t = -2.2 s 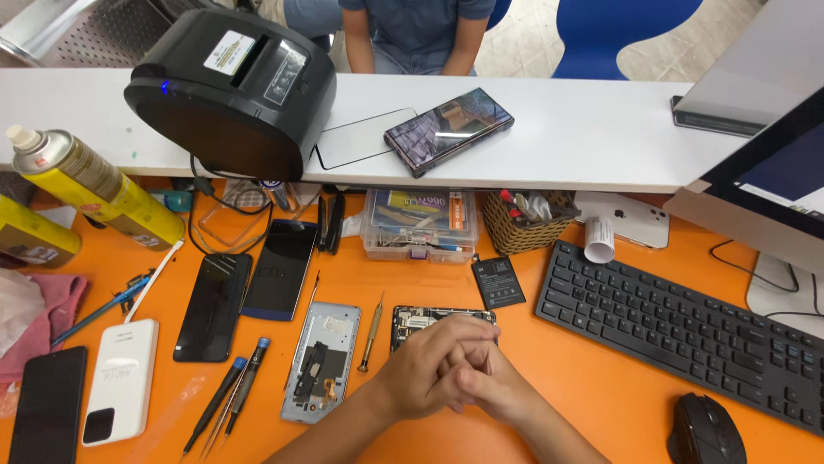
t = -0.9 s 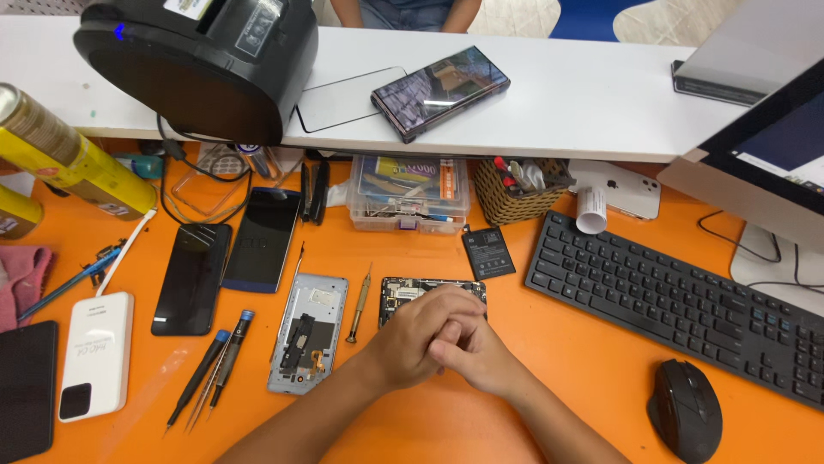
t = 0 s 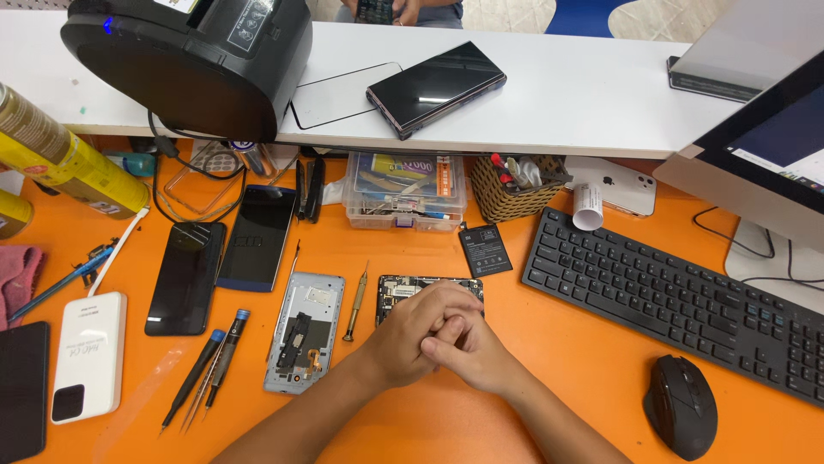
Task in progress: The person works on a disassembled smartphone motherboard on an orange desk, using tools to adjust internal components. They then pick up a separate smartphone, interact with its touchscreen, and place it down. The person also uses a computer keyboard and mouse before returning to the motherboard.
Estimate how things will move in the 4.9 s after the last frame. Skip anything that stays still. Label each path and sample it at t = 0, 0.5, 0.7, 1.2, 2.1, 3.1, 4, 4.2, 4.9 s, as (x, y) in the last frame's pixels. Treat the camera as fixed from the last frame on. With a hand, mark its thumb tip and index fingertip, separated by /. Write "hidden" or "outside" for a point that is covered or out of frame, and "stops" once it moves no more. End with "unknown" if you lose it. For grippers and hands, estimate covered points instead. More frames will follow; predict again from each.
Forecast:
left hand: (460, 325)/(477, 312) (460, 331)/(469, 306) (448, 320)/(469, 289) (432, 294)/(458, 286) (427, 281)/(445, 261) (499, 329)/(520, 340) (613, 301)/(623, 274) (613, 300)/(619, 274) (610, 302)/(615, 274)
right hand: (423, 345)/(442, 356) (428, 359)/(446, 349) (447, 340)/(419, 292) (411, 370)/(422, 283) (481, 310)/(507, 269) (664, 416)/(681, 379) stops

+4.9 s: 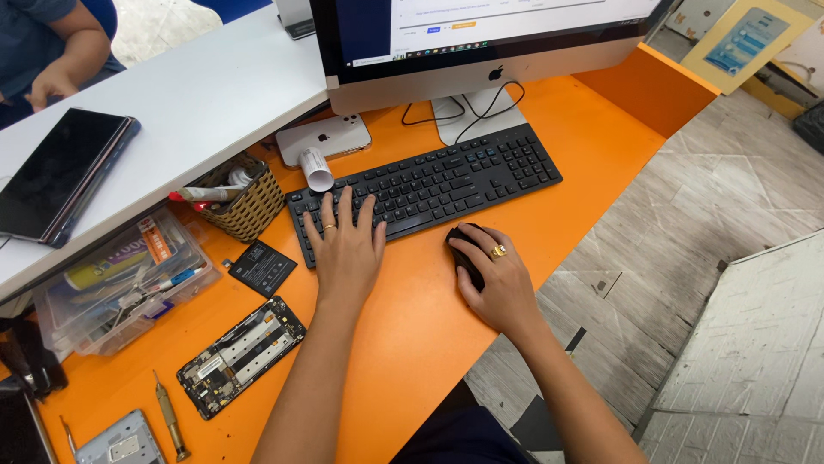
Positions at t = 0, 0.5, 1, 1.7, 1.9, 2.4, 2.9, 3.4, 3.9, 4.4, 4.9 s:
black computer mouse: (470, 258) (442, 259) (472, 262) (472, 262) (472, 262) (472, 262) (472, 262) (472, 262) (472, 262) (472, 262) (467, 257)
left hand: (382, 230)/(371, 208) (371, 246)/(370, 226) (214, 364)/(163, 341) (172, 448)/(129, 355) (201, 417)/(177, 336) (197, 416)/(182, 330) (174, 421)/(156, 331) (156, 423)/(124, 343) (195, 351)/(171, 314) (214, 353)/(205, 317) (224, 351)/(225, 322)
right hand: (463, 273)/(451, 248) (426, 270)/(413, 249) (171, 412)/(115, 333) (224, 415)/(199, 338) (239, 405)/(213, 333) (229, 408)/(206, 335) (222, 417)/(195, 339) (201, 427)/(177, 344) (218, 342)/(180, 307) (360, 276)/(343, 263) (459, 273)/(449, 245)

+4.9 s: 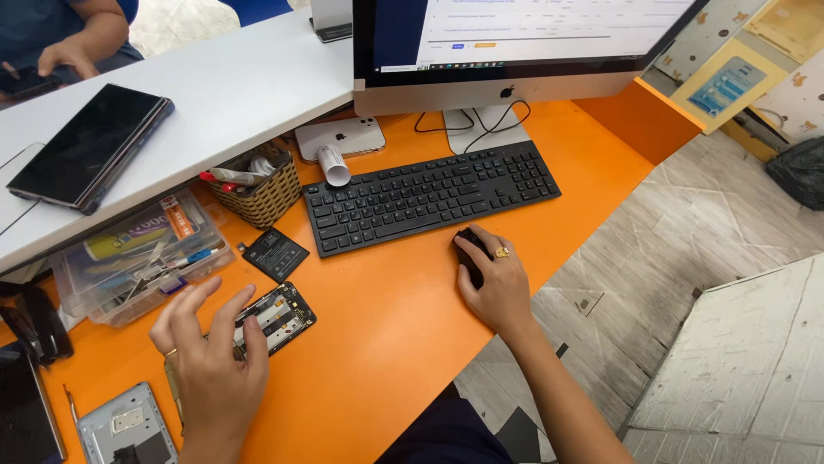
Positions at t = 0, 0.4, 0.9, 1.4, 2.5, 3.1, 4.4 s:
left hand: (246, 324)/(250, 296) (250, 322)/(253, 296) (233, 338)/(251, 307) (228, 349)/(226, 318) (227, 369)/(206, 286) (245, 363)/(223, 292) (224, 363)/(200, 290)
right hand: (464, 271)/(457, 245) (468, 273)/(461, 248) (454, 276)/(454, 250) (214, 364)/(184, 308) (238, 381)/(226, 286) (234, 354)/(211, 276) (237, 352)/(219, 274)

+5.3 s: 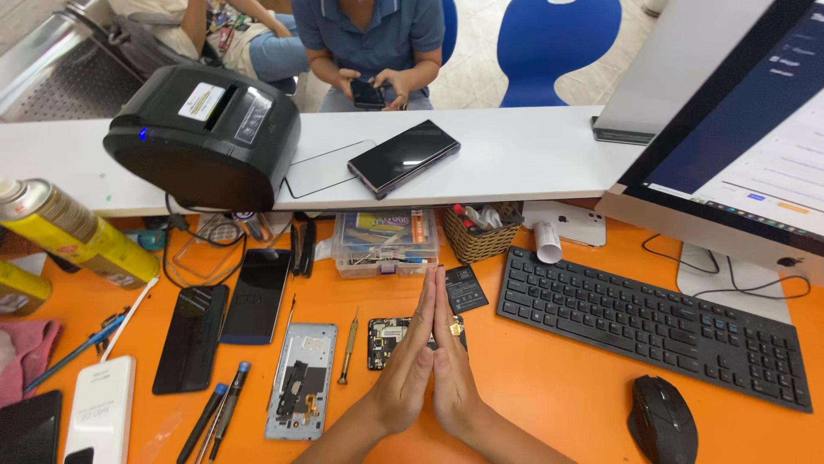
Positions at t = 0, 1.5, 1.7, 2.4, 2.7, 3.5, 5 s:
left hand: (428, 349)/(431, 283) (434, 355)/(421, 277) (423, 349)/(417, 279) (445, 343)/(463, 333) (453, 347)/(471, 341) stops
right hand: (442, 362)/(442, 284) (442, 357)/(447, 290) (419, 359)/(423, 296) (609, 394)/(615, 372) (645, 422)/(659, 392) stops

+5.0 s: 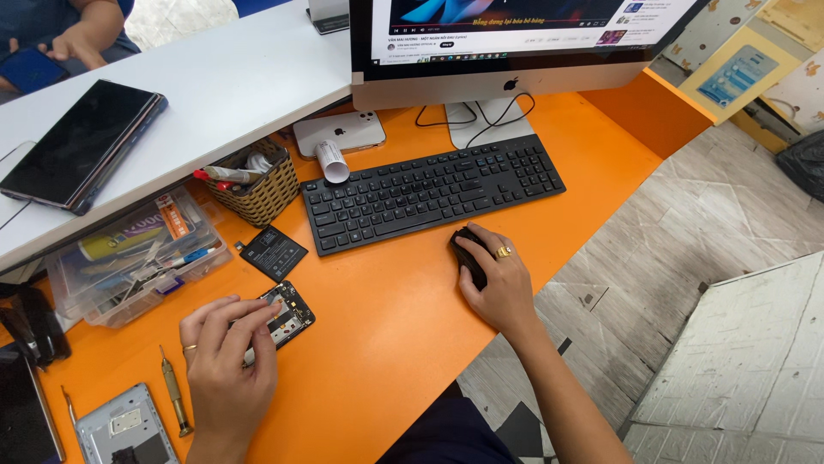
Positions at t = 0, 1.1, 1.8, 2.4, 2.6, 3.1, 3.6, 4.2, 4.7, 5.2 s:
large black smartphone in a case: (84, 144) (84, 144) (84, 144) (84, 144) (84, 144) (84, 144) (86, 144) (40, 157) stops
gold precision screwdriver: (174, 392) (174, 392) (174, 392) (174, 392) (174, 392) (174, 392) (174, 392) (174, 392) (174, 392) (145, 384)
left hand: (262, 323)/(277, 313) (262, 323)/(278, 313) (263, 324)/(279, 311) (251, 340)/(274, 323) (234, 347)/(267, 330) (67, 178)/(51, 148) (142, 150)/(74, 98) (136, 255)/(119, 293) (101, 401)/(109, 430) (179, 380)/(159, 386)
right hand: (467, 272)/(459, 245) (467, 276)/(456, 249) (468, 275)/(456, 249) (445, 275)/(438, 248) (372, 285)/(351, 264) outside outside outside (221, 387)/(217, 380) (265, 375)/(229, 343)

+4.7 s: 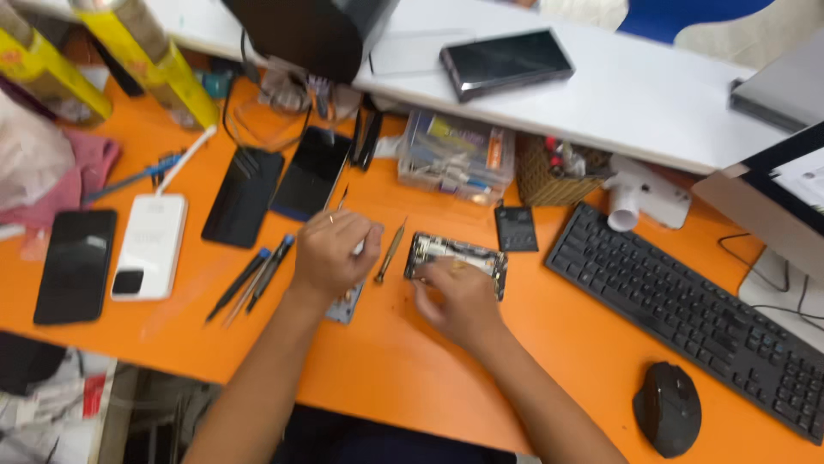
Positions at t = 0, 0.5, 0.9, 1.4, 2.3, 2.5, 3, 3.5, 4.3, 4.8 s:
gold precision screwdriver: (390, 253) (388, 237) (386, 224) (383, 207) (386, 212) (401, 222) (404, 224) (413, 239) (395, 227) (384, 221)
left hand: (381, 237)/(363, 255) (391, 259)/(380, 251) (395, 257)/(382, 258) (372, 221)/(385, 213) (400, 229)/(383, 191) (411, 244)/(406, 200) (414, 247)/(411, 203) (418, 251)/(431, 226) (337, 214)/(344, 181) (388, 236)/(388, 219)
right hand: (413, 291)/(416, 285) (435, 311)/(437, 269) (436, 307)/(440, 267) (485, 263)/(480, 246) (439, 305)/(443, 257) (439, 306)/(443, 257) (438, 304)/(443, 257) (437, 303)/(442, 256) outside (424, 293)/(431, 260)

